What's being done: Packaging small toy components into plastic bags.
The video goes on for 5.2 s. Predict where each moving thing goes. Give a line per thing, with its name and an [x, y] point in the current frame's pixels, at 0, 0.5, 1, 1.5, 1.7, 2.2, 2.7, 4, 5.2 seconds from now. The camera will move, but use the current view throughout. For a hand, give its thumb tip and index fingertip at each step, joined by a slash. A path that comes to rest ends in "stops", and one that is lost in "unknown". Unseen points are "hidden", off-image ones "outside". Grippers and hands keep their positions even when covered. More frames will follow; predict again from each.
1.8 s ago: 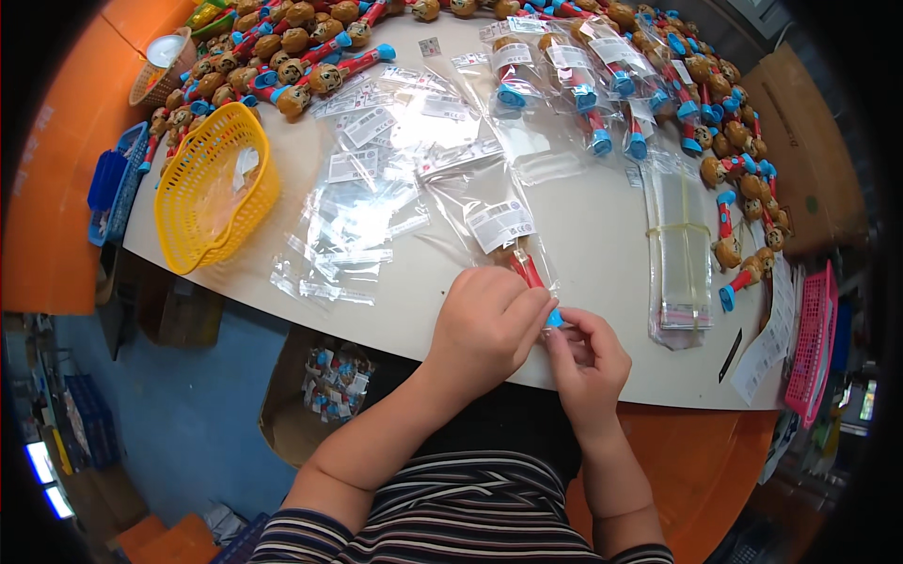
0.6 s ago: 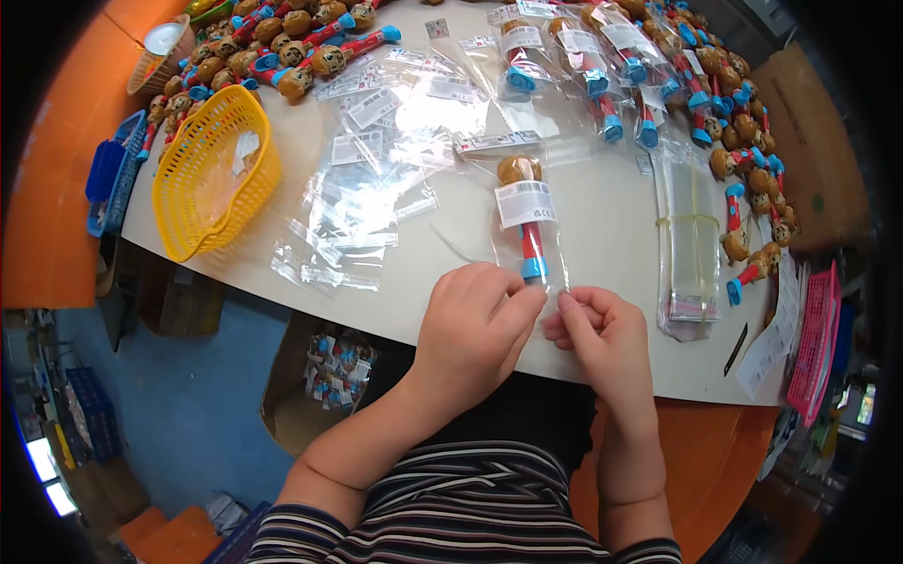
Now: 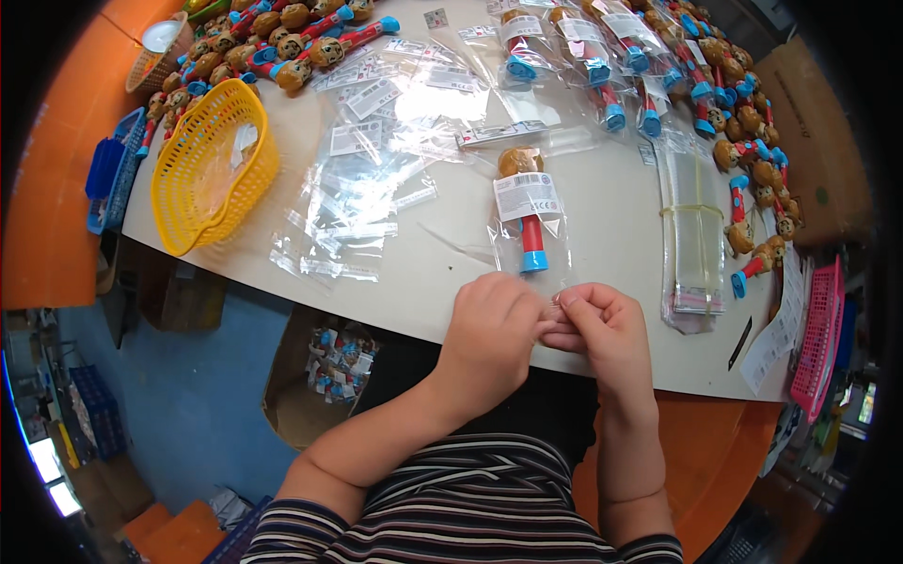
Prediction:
red and blue toy with brown head: [529, 211] [555, 206] [554, 203] [558, 204] [558, 202] [558, 202] [552, 206] [543, 227] [571, 199]
clear plastic bag with label: [528, 209] [555, 203] [554, 199] [558, 198] [560, 195] [560, 195] [553, 199] [543, 218] [569, 183]
left hand: [539, 323]/[542, 314] [387, 212]/[374, 202] [448, 279]/[444, 278] [434, 208]/[438, 201] [214, 139]/[209, 133] [202, 173]/[194, 125] [185, 141]/[187, 121] [496, 294]/[491, 291] [528, 225]/[503, 187]
right hand: [567, 293]/[552, 301] [587, 286]/[574, 296] [587, 286]/[574, 295] [586, 284]/[571, 297] [585, 285]/[573, 298] [588, 286]/[574, 298] [585, 285]/[572, 297] [584, 301]/[589, 304] [632, 228]/[633, 236]

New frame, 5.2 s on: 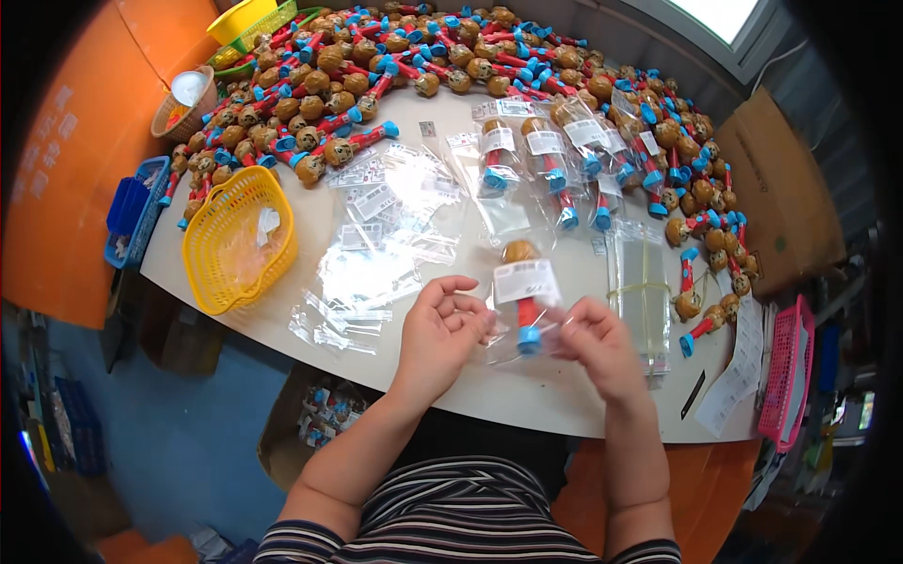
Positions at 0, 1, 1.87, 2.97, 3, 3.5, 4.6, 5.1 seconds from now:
red and blue toy with brown head: [525, 296] [546, 153] stops
clear plastic bag with label: [523, 285] [545, 146] stops
red and blue toy with brown head: [687, 283] [687, 283] [687, 283] [687, 283] [687, 283] [708, 273] [497, 346] [513, 329]
clear plastic bag with label: hidden [448, 210] [457, 251] [421, 285] [424, 284] [412, 286] [428, 289] [464, 278]
left hand: [491, 317]/[475, 286] [445, 254]/[440, 248] [471, 317]/[476, 281] [423, 320]/[436, 311] [423, 314]/[437, 303] [434, 325]/[448, 297] [450, 323]/[448, 315] [491, 343]/[494, 330]
right hand: [571, 317]/[572, 322] [509, 275]/[505, 284] [474, 297]/[476, 321] [693, 264]/[693, 248] [696, 269]/[692, 252] [703, 281]/[704, 274] [516, 368]/[519, 343] [525, 356]/[528, 334]

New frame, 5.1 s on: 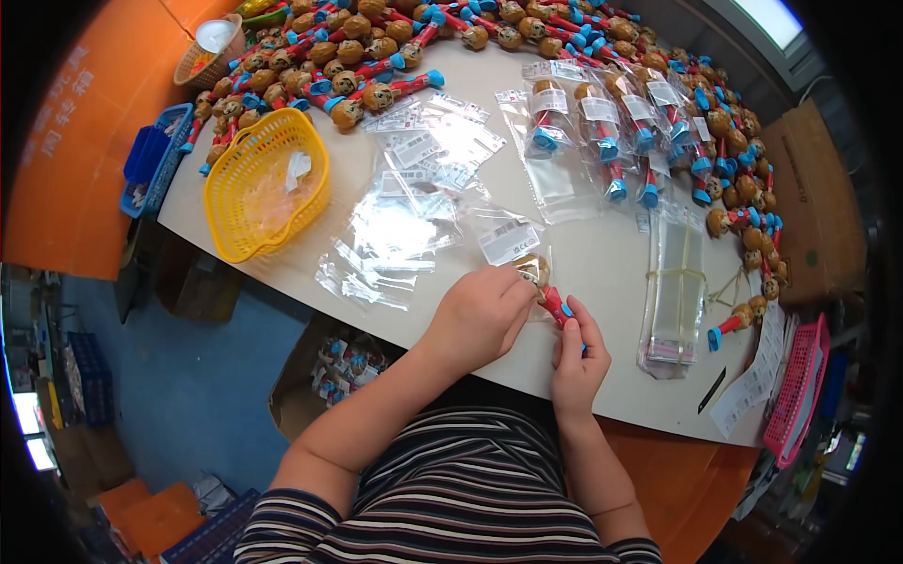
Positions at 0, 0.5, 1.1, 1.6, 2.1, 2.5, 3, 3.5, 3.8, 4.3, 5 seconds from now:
red and blue toy with brown head: [549, 296] [518, 301] [505, 288] [517, 285] [493, 264] [465, 277] [485, 276] [484, 271] [466, 274] [461, 280] [464, 266]
clear plastic bag with label: [506, 238] [484, 245] [496, 253] [517, 256] [485, 237] [451, 263] [483, 263] [485, 267] [466, 269] [462, 272] [471, 262]
left hand: [528, 309]/[533, 296] [519, 309]/[521, 297] [524, 326]/[530, 312] [517, 342]/[524, 326] [481, 304]/[480, 291] [492, 322]/[490, 311] [490, 333]/[488, 323] [491, 346]/[492, 330] [490, 352]/[492, 336] [484, 367]/[485, 352] [490, 366]/[489, 354]
right hand: [558, 326]/[563, 303] [536, 349]/[557, 321] [518, 341]/[540, 323] [530, 344]/[543, 332] [510, 325]/[528, 308] [509, 326]/[522, 322] [507, 331]/[519, 297] [505, 329]/[516, 314] [503, 325]/[510, 304] [514, 340]/[508, 341] [510, 331]/[498, 337]

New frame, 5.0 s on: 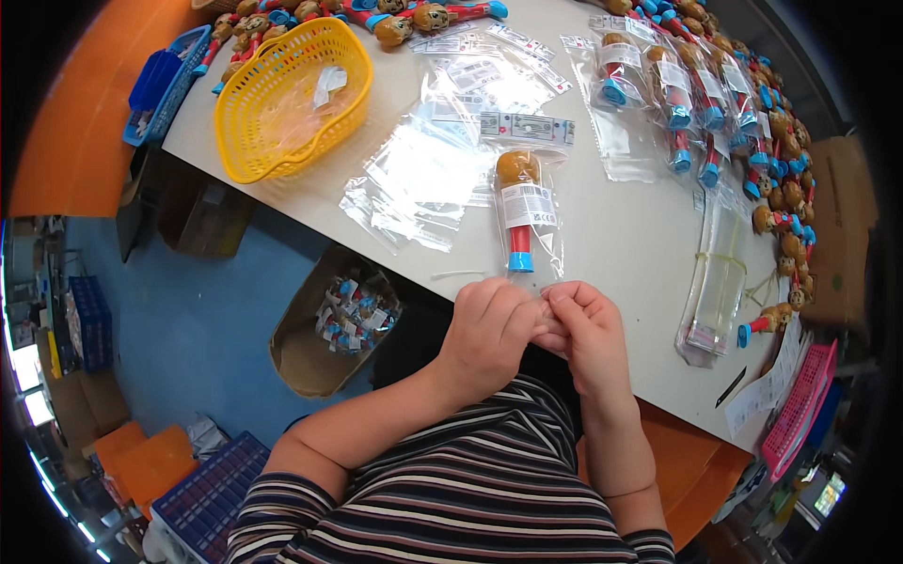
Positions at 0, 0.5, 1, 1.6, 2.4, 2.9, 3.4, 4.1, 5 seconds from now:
red and blue toy with brown head: [519, 210] [559, 205] [550, 206] [550, 206] [547, 225] [527, 215] [527, 214] [520, 214] [539, 220]
clear plastic bag with label: [526, 206] [565, 200] [554, 200] [557, 201] [549, 219] [527, 209] [531, 207] [524, 210] [546, 216]
left hand: [533, 326]/[536, 312] [287, 88]/[290, 94] [254, 97]/[257, 81] [509, 288]/[544, 283] [506, 290]/[508, 286] [507, 276]/[508, 286] [500, 280]/[503, 285] [495, 284]/[500, 287] [505, 277]/[497, 282]
right hand: [559, 290]/[545, 295] [584, 280]/[572, 289] [571, 292]/[562, 290] [583, 309]/[578, 292] [582, 300]/[589, 297] [600, 260]/[590, 261] [577, 260]/[569, 267] [547, 326]/[576, 258] [567, 283]/[576, 295]

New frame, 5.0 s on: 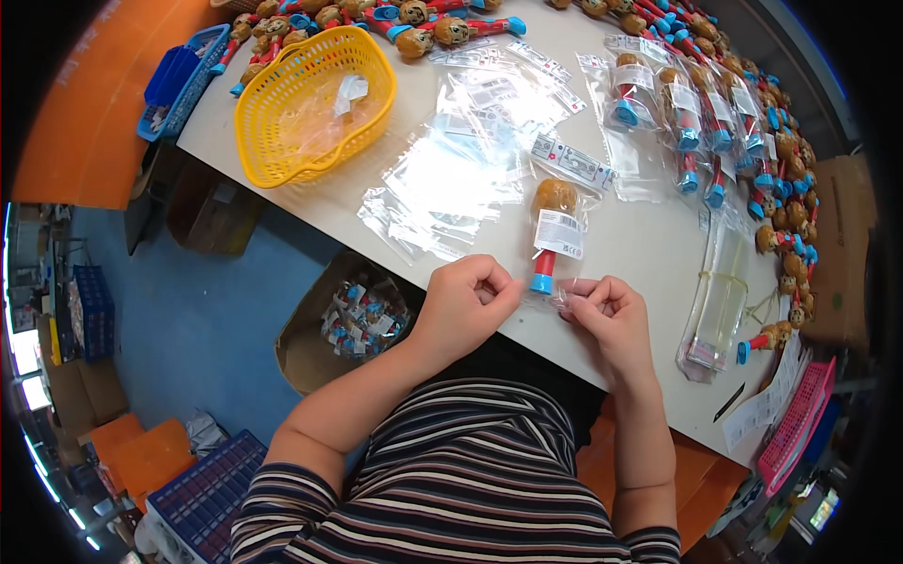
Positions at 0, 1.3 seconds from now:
red and blue toy with brown head: [550, 235] [689, 91]
clear plastic bag with label: [557, 231] [689, 84]
left hand: [515, 289]/[507, 294] [559, 217]/[556, 187]
right hand: [575, 297]/[583, 309] [727, 154]/[715, 152]

